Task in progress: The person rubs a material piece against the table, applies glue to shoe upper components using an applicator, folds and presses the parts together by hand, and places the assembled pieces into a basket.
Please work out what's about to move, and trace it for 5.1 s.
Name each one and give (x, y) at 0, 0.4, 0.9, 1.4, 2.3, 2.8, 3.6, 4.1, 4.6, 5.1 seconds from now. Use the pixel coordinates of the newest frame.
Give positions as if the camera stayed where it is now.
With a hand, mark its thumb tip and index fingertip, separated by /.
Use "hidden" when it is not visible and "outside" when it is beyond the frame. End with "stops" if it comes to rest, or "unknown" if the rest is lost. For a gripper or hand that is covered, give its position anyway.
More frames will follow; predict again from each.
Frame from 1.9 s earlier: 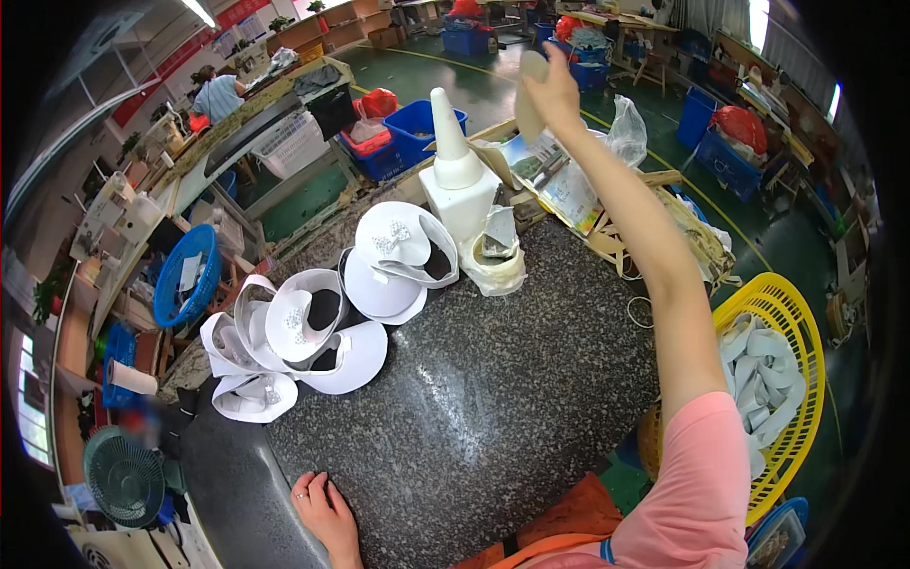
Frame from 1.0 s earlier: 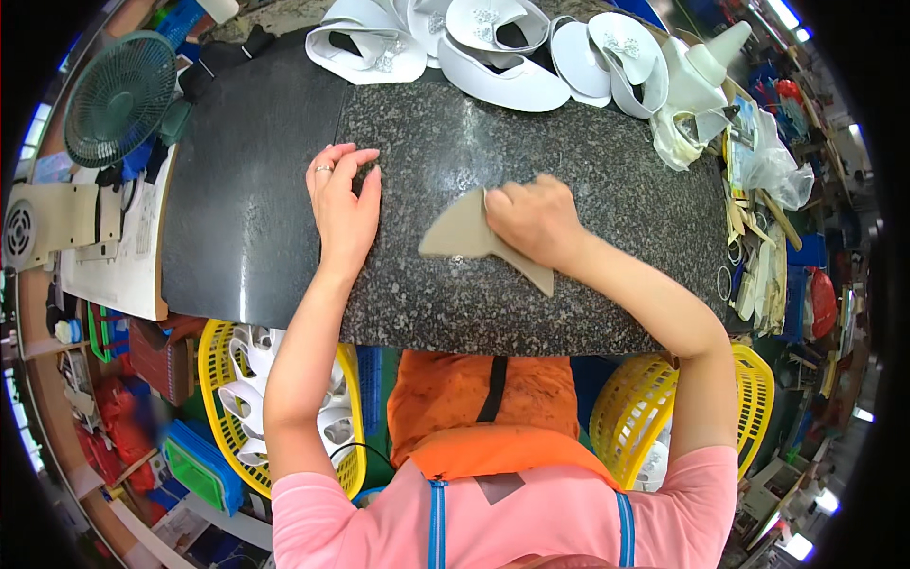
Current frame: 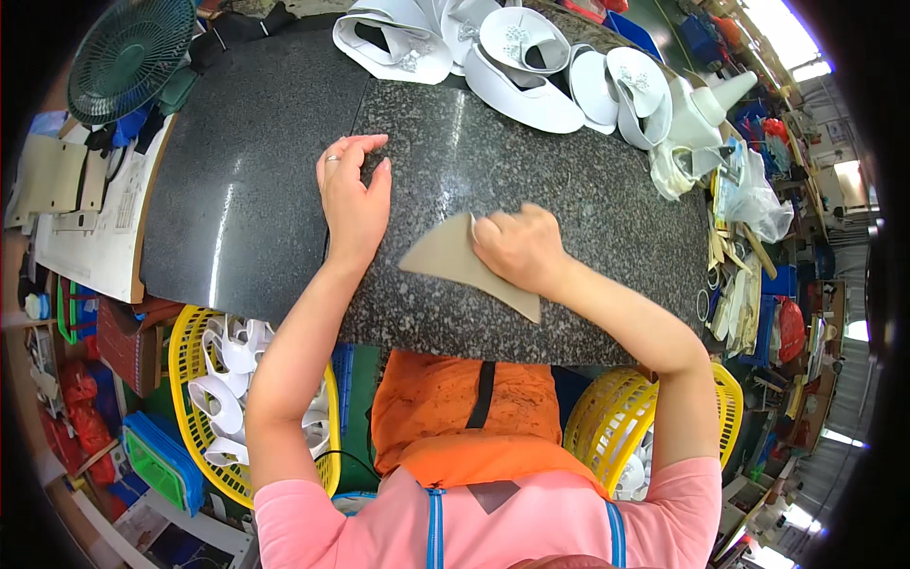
beige curved material piece: (458, 256) (408, 112) (489, 288) (537, 168) (549, 217) (523, 201) (517, 169) (619, 280) (581, 243) (564, 204)
left hand: (384, 164)/(383, 140) (369, 156)/(359, 127) (387, 161)/(379, 130) (370, 161)/(358, 130) (383, 165)/(374, 132) (393, 171)/(385, 135) (428, 194)/(430, 146) (423, 201)/(424, 150) unknown
right hand: (483, 241)/(500, 247) (428, 96)/(433, 100) (508, 267)/(522, 271) (540, 128)/(549, 133) (573, 203)/(574, 212) (546, 182)/(551, 190) (535, 147)/(543, 155) (635, 270)/(641, 274) (604, 238)/(607, 244) (588, 201)/(591, 204)

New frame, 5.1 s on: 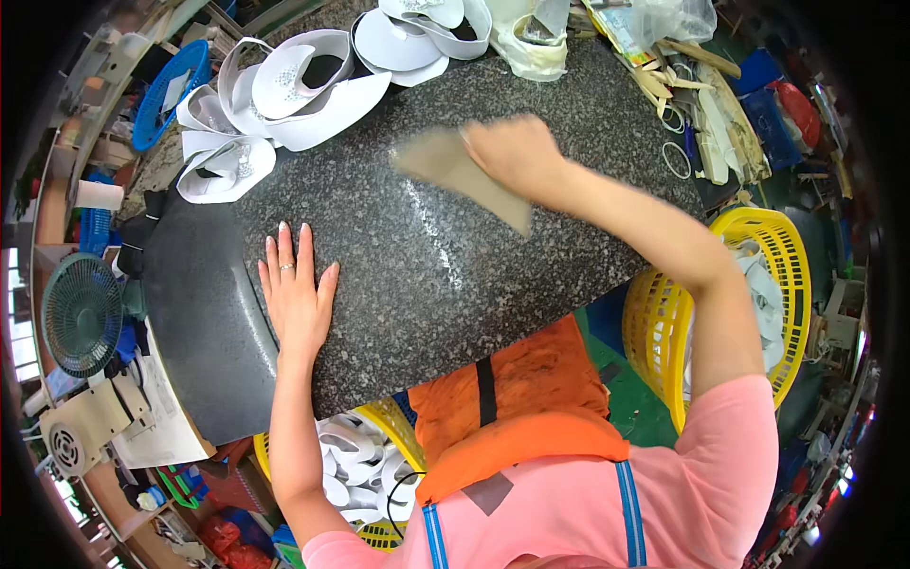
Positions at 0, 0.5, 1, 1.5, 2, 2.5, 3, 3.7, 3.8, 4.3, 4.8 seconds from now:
beige curved material piece: (455, 168) (406, 176) (332, 236) (339, 240) (476, 193) (435, 191) (404, 198) (406, 234) (392, 209) (441, 232) (410, 248)
left hand: (330, 266)/(303, 227) (285, 258)/(271, 232) (276, 258)/(264, 235) (289, 252)/(319, 212) (404, 253)/(381, 212) (466, 254)/(441, 194) (466, 253)/(432, 199) (481, 283)/(450, 238) (481, 277)/(449, 218) (484, 279)/(456, 215) (486, 286)/(464, 230)
right hand: (475, 148)/(483, 147) (385, 146)/(404, 147) (302, 215)/(312, 208) (309, 207)/(342, 191) (486, 169)/(495, 166) (428, 166)/(432, 160) (406, 167)/(425, 168) (407, 203)/(422, 199) (405, 183)/(418, 180) (441, 205)/(458, 199) (383, 209)/(400, 196)

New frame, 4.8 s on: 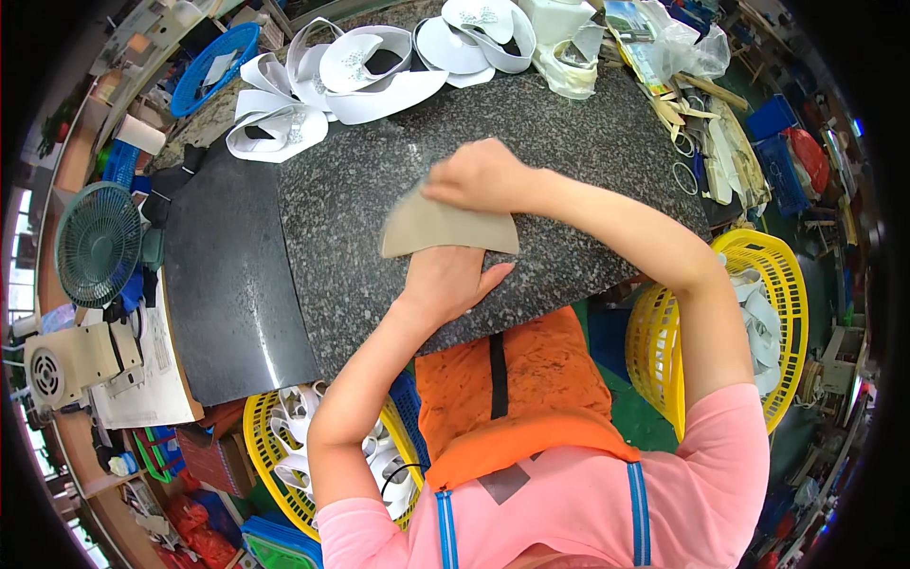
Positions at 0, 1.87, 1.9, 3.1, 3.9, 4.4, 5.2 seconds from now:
beige curved material piece: (444, 226) (584, 185) (595, 179) (578, 161) (491, 160) (500, 216) (519, 207)
left hand: (509, 270)/(494, 217) (504, 271)/(498, 207) (506, 273)/(504, 209) (353, 298)/(436, 193) (625, 388)/(632, 294) (478, 282)/(505, 219) (436, 277)/(511, 223)
right hand: (426, 185)/(440, 179) (595, 138)/(575, 146) (620, 127)/(589, 135) (616, 114)/(571, 108) (529, 95)/(529, 104) (541, 173)/(534, 174) (574, 139)/(556, 148)

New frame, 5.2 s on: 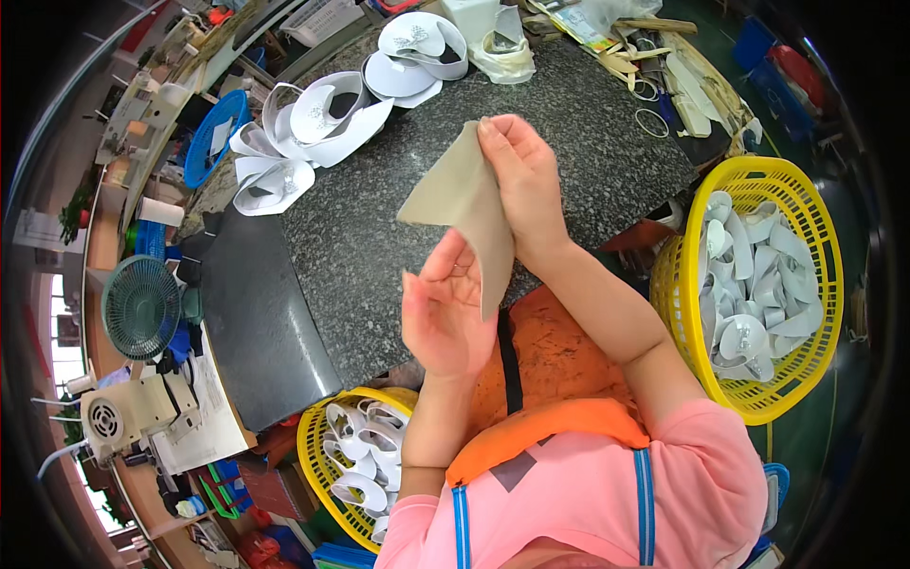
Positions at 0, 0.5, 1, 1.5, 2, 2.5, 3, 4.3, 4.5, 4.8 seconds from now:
beige curved material piece: (464, 199) (605, 93) stops
white shoe upper with ornament: (424, 44) (424, 44) (424, 44) (424, 44) (424, 44) (370, 27) (310, 212) (324, 187) (367, 114) (444, 147)
left hand: (387, 276)/(457, 216) (330, 285)/(396, 208) (386, 273)/(449, 217) (413, 262)/(503, 214) (434, 98)/(428, 67) (369, 67)/(363, 52) (281, 215)/(313, 175) (331, 248)/(324, 225) (373, 178)/(373, 156) (442, 201)/(445, 181)
right hand: (484, 123)/(473, 136) (596, 55)/(598, 47) (484, 243)/(465, 225) (522, 153)/(529, 176) (594, 325)/(571, 321) (519, 196)/(504, 197) (586, 312)/(598, 304) (566, 45)/(557, 66) (532, 8)/outside (513, 26)/(515, 19)

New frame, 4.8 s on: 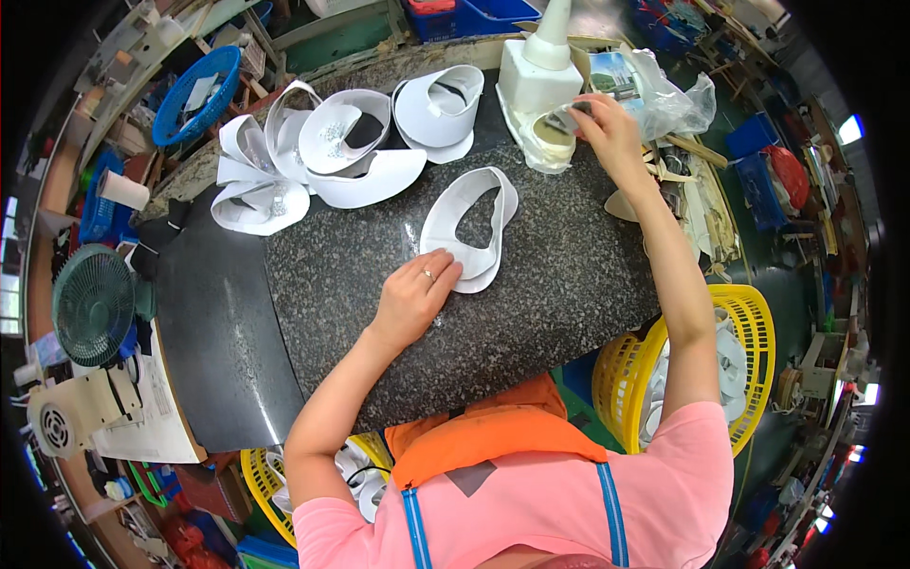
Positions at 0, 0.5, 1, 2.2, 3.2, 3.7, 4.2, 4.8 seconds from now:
white shoe upper with ornament: (468, 230) (457, 243) (450, 247) (452, 250) (434, 161) (448, 158) (421, 191) (229, 463)
tape-wrapped glue brush: (569, 117) (583, 152) (459, 257) (488, 258) (469, 216) (487, 150) (502, 169) (468, 248)
left hand: (450, 282)/(458, 264) (449, 303)/(454, 287) (444, 314)/(450, 295) (446, 312)/(449, 298) (414, 128)/(423, 112) (410, 125)/(424, 116) (381, 161)/(387, 146) (214, 481)/(195, 467)
right hand: (571, 114)/(574, 105) (592, 145)/(586, 140) (480, 255)/(461, 244) (510, 252)/(487, 253) (483, 224)/(466, 210) (491, 165)/(481, 147) (508, 181)/(490, 165) (506, 236)/(482, 223)

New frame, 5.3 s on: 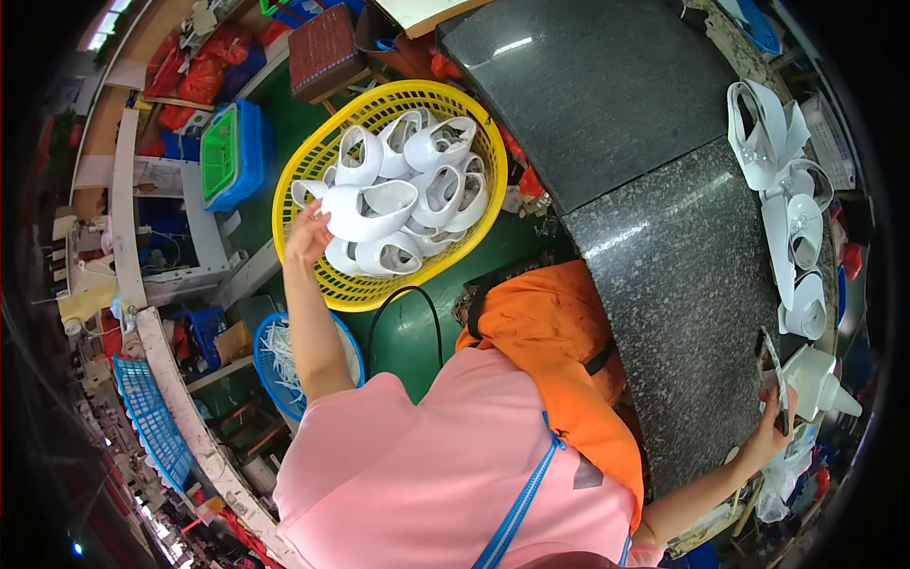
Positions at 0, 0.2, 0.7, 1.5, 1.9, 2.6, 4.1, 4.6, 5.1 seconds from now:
white shoe upper with ornament: (367, 209) (385, 245) hidden hidden hidden hidden hidden hidden hidden
tape-wrapped glue brush: (775, 374) (764, 382) (767, 379) (787, 409) (800, 428) (800, 428) (765, 352) (754, 352) (761, 376)
white shoe upper with ornament: (751, 135) (751, 135) (751, 135) (730, 71) (716, 276) (797, 342) (749, 323) (745, 322) (748, 337)
left hand: (327, 216)/(327, 196) (365, 250)/(344, 239) (731, 135)/(734, 119) (728, 55)/(735, 57) (704, 271)/(715, 279) (801, 283)/(792, 293) (698, 318)/(713, 323) (691, 319)/(705, 322) (704, 333)/(711, 332)
right hand: (775, 394)/(777, 384) (765, 399)/(768, 389) (750, 388)/(766, 369) (788, 407)/(782, 419) (779, 401)/(769, 422) (805, 368)/(814, 325) (743, 356)/(760, 338) (729, 371)/(736, 342) (747, 373)/(745, 361)

